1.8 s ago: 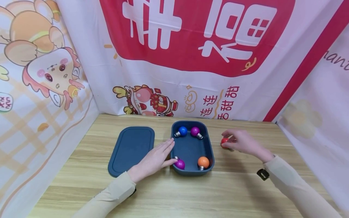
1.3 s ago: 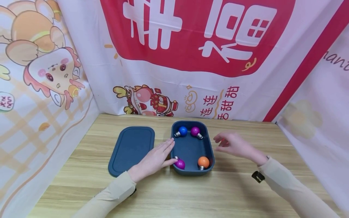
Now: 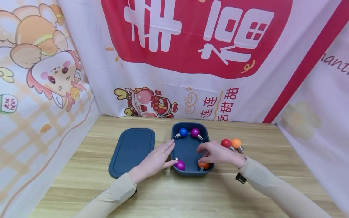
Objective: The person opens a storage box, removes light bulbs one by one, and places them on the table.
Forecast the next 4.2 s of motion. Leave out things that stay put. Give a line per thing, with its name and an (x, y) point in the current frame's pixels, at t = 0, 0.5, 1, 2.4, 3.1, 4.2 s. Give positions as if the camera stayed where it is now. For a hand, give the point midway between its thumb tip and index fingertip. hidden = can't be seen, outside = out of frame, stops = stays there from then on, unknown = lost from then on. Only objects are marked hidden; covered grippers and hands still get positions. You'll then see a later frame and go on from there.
orange light bulb: (203, 165) (203, 165) (201, 165) (197, 163) (196, 161) (216, 142)
right hand: (195, 157) (194, 158) (193, 157) (191, 162) (190, 161) (211, 140)

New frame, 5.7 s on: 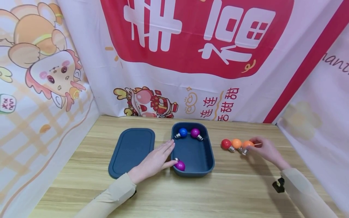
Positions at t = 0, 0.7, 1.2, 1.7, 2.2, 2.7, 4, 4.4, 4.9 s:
right hand: (244, 145) (246, 148) (245, 148) (246, 148) (247, 148) (248, 144) (224, 135) (215, 132) (205, 129)

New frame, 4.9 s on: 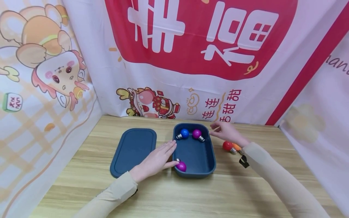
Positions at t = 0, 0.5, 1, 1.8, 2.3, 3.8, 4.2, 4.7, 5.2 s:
purple light bulb: (197, 134) (197, 134) (197, 134) (196, 137) (196, 139) (197, 140) (199, 139) (205, 135) (213, 133)
right hand: (207, 130) (197, 130) (193, 131) (192, 135) (192, 139) (193, 139) (195, 138) (200, 134) (209, 132)

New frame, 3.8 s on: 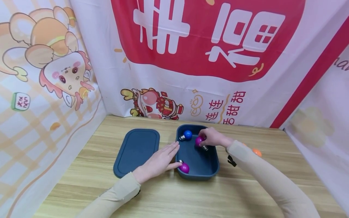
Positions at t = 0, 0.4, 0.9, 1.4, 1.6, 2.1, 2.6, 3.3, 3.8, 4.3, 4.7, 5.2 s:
purple light bulb: (201, 142) (203, 141) (208, 137) (217, 135) (221, 135) (235, 139) (249, 143) (262, 147) (271, 151) (270, 156) (268, 158) (267, 159)
right hand: (196, 141) (198, 140) (203, 136) (212, 134) (216, 134) (230, 138) (243, 142) (257, 147) (265, 151) (266, 156) stops

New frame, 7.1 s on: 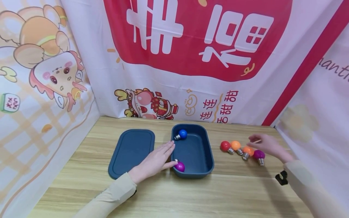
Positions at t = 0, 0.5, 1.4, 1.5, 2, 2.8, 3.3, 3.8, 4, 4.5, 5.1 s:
purple light bulb: (180, 167) (180, 167) (180, 167) (180, 167) (180, 167) (180, 167) (179, 165) (179, 165) (178, 165) (179, 165) (188, 161)
right hand: (244, 142) (234, 141) (218, 146) (217, 147) (207, 152) (185, 163) (178, 165) (176, 166) (176, 166) (177, 165) (185, 159)

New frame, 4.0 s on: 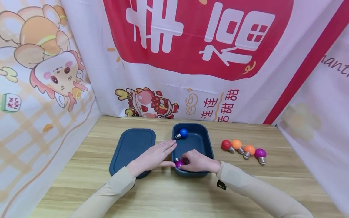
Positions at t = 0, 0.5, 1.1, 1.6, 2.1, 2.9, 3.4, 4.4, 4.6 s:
purple light bulb: (179, 164) (180, 164) (189, 160) (202, 150) (217, 147) (229, 155) (231, 159) stops
right hand: (177, 165) (177, 164) (186, 159) (200, 150) (214, 147) (227, 154) (228, 159) stops

